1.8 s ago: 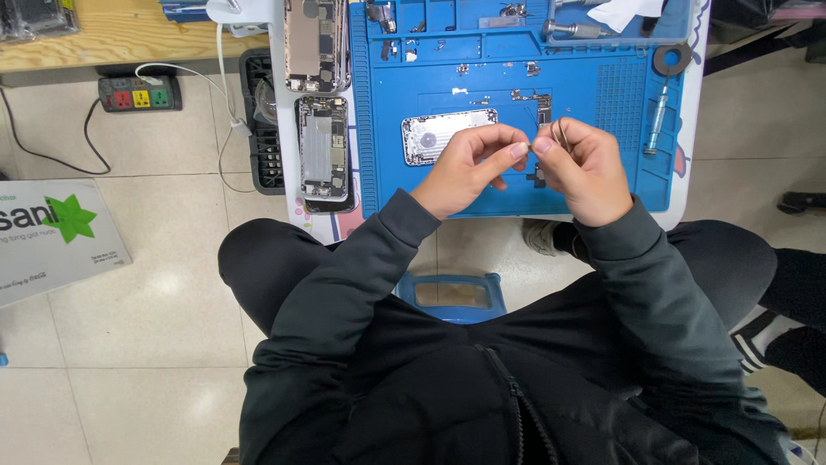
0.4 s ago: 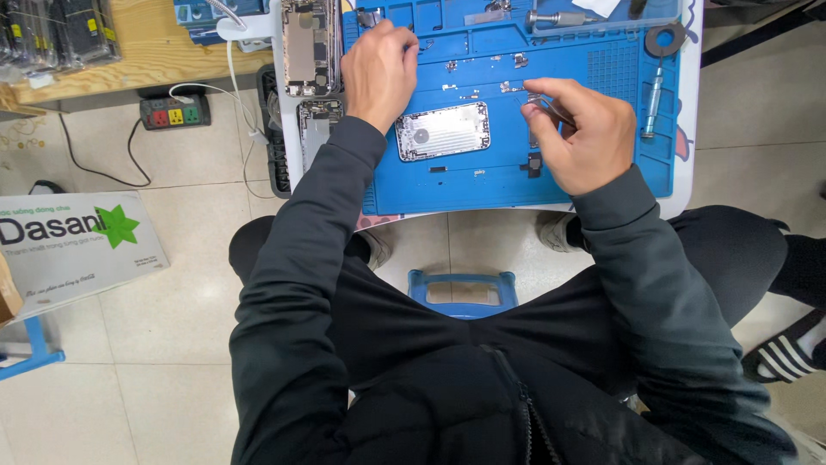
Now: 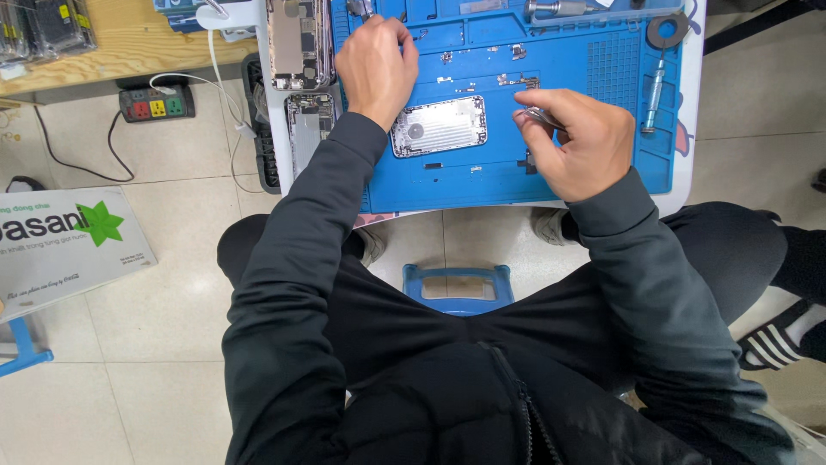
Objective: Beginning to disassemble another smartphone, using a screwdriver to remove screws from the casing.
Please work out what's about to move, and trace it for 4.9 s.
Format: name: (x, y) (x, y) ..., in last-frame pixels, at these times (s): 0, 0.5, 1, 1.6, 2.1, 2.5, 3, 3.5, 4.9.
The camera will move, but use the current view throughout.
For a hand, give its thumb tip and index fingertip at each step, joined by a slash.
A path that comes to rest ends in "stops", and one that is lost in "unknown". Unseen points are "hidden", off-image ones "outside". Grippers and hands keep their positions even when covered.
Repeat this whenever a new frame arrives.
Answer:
curved metal tweezers: (545, 119) (544, 122) (557, 103) (598, 66) (608, 74) (598, 81) (594, 90) hidden (596, 107)
left hand: (400, 38)/(404, 48) (407, 30)/(405, 40) (405, 7)/(402, 23) (402, 77)/(409, 79) (402, 121)/(419, 113) (412, 113)/(419, 107) (421, 112)/(428, 110) (413, 126)/(386, 150) (395, 145)/(404, 116)
right hand: (520, 113)/(518, 99) (519, 116)/(518, 102) (525, 103)/(540, 79) (596, 70)/(592, 57) (608, 82)/(612, 80) (603, 86)/(605, 90) (609, 92)/(608, 86) (582, 72)/(575, 81) (641, 107)/(666, 97)

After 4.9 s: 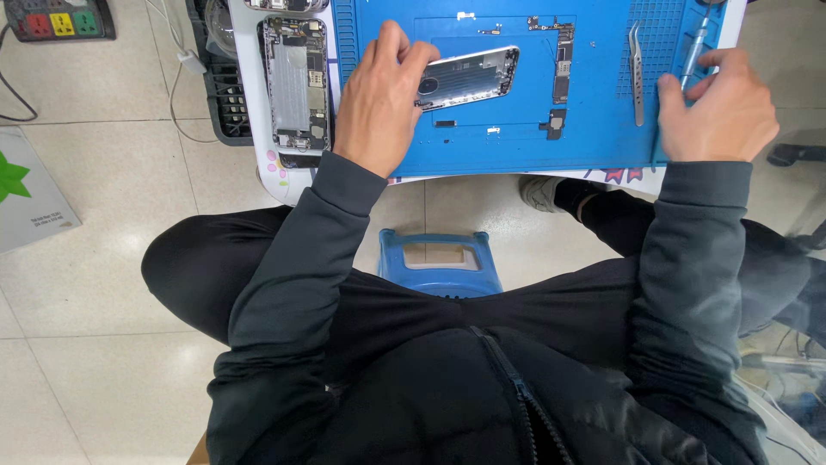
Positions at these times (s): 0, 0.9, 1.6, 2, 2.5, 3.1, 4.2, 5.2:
silver phone back housing: (462, 79) (472, 79) (494, 75) (493, 72) (492, 75) (493, 74) (488, 71) (485, 73)
light blue precision screwdriver: (694, 54) (748, 29) (638, 44) (537, 62) (527, 53) (527, 53) (517, 46) hidden
left hand: (406, 101)/(425, 64) (460, 90)/(452, 75) (444, 67)/(469, 86) (472, 67)/(477, 69) (478, 74)/(480, 67) (478, 75)/(482, 64) (477, 72)/(462, 69) (468, 72)/(470, 62)
right hand: (673, 75)/(703, 66) (764, 56)/(764, 52) (664, 39)/(657, 23) (534, 51)/(543, 48) (520, 43)/(527, 42) (521, 44)/(529, 42) (508, 35)/(516, 30) (488, 48)/(503, 28)

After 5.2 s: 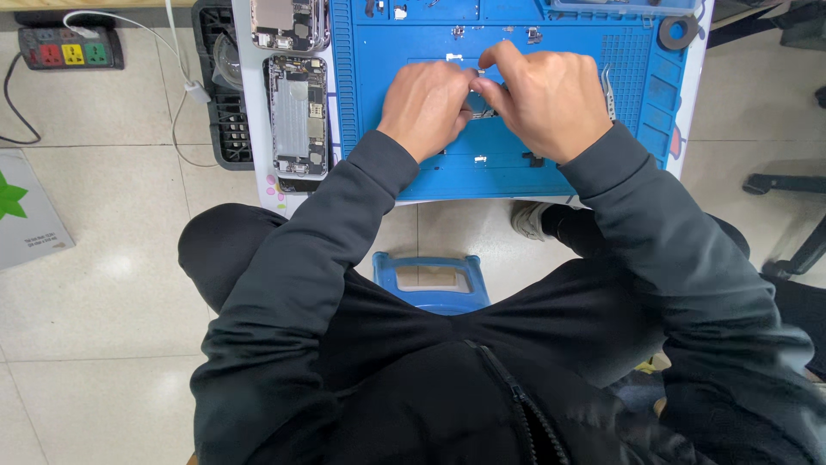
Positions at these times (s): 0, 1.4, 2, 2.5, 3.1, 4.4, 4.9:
light blue precision screwdriver: hidden hidden hidden hidden hidden (503, 101) (520, 101)
right hand: (477, 82)/(490, 64) (500, 74)/(490, 67) (490, 76)/(494, 70) (505, 82)/(497, 73) (500, 84)/(491, 73) (500, 91)/(504, 95) (512, 93)/(513, 96)

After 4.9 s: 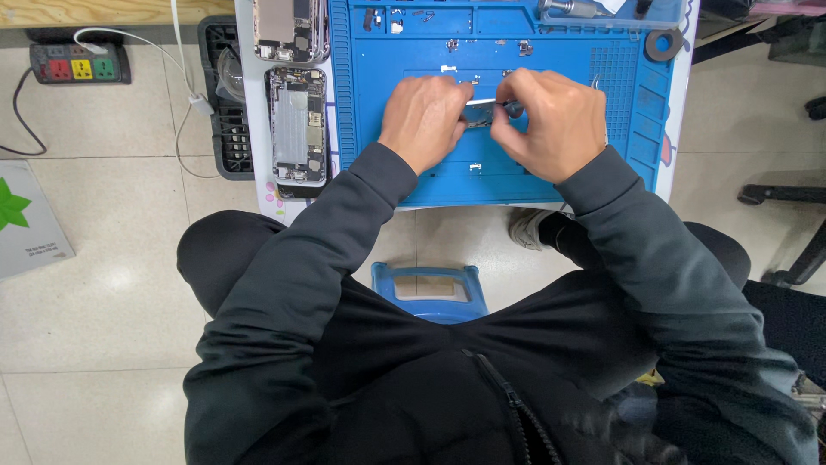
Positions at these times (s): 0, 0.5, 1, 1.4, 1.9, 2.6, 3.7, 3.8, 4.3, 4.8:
left hand: (459, 116)/(453, 112) (459, 116)/(452, 114) (468, 124)/(455, 113) (470, 125)/(459, 115) (475, 125)/(458, 120) (477, 125)/(457, 119) (482, 124)/(454, 112) (482, 126)/(454, 112) (482, 125)/(457, 118) (473, 126)/(458, 119)
right hand: (504, 101)/(504, 103) (504, 110)/(505, 107) (501, 112)/(502, 108) (500, 118)/(499, 117) (502, 120)/(499, 121) (500, 119)/(500, 123) (515, 108)/(516, 110) stops

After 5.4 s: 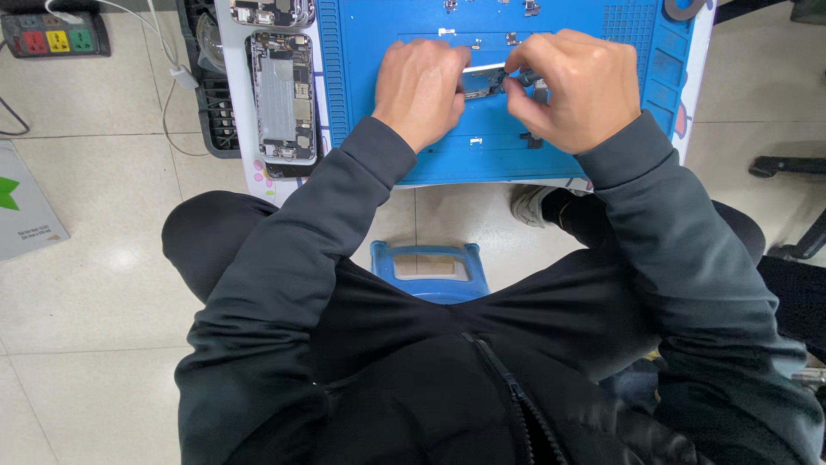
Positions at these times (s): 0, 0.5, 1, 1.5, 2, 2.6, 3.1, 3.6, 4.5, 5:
silver phone back housing: (475, 81) (467, 84) (469, 85) (467, 88) (456, 88) stops
light blue precision screwdriver: (525, 80) (499, 80) (495, 79) hidden hidden hidden (487, 80) stops
left hand: (445, 84)/(448, 88) (441, 78)/(451, 82) (442, 76)/(453, 80) (441, 82)/(461, 76) (427, 84)/(439, 81) (431, 82)/(443, 82) (435, 82)/(444, 82) stops
right hand: (514, 75)/(513, 69) (488, 76)/(486, 73) (486, 74)/(486, 73) (468, 62)/(489, 72) (466, 66)/(449, 41) (473, 61)/(472, 49) (473, 65)/(461, 64) (461, 70)/(472, 55) (470, 68)/(469, 58) (488, 78)/(475, 70)

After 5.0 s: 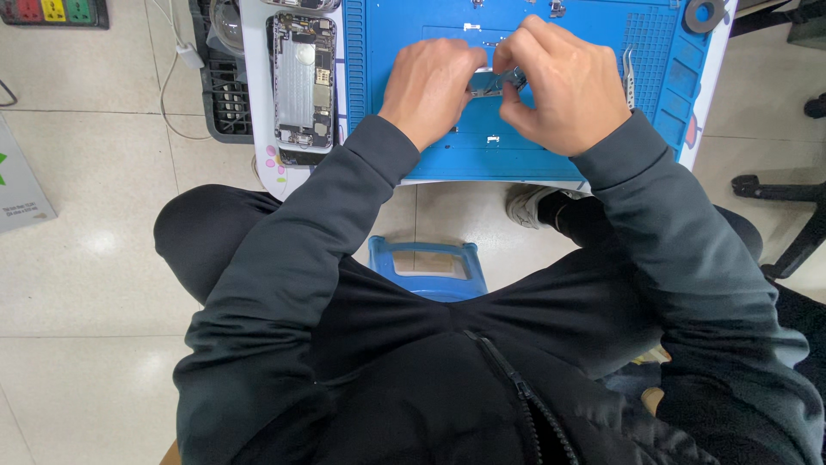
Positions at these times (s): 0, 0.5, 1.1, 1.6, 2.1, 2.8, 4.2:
light blue precision screwdriver: (514, 78) (519, 74) (526, 69) (519, 81) (520, 83) (520, 91) (613, 89)
left hand: (459, 81)/(469, 76) (457, 80)/(463, 81) (456, 80)/(462, 83) (462, 83)/(463, 81) (460, 84)/(463, 81) (474, 94)/(466, 83) (481, 92)/(466, 92)
right hand: (516, 74)/(505, 66) (513, 73)/(508, 59) (517, 69)/(513, 55) (507, 80)/(503, 67) (509, 78)/(504, 70) (507, 78)/(505, 76) (599, 81)/(606, 79)

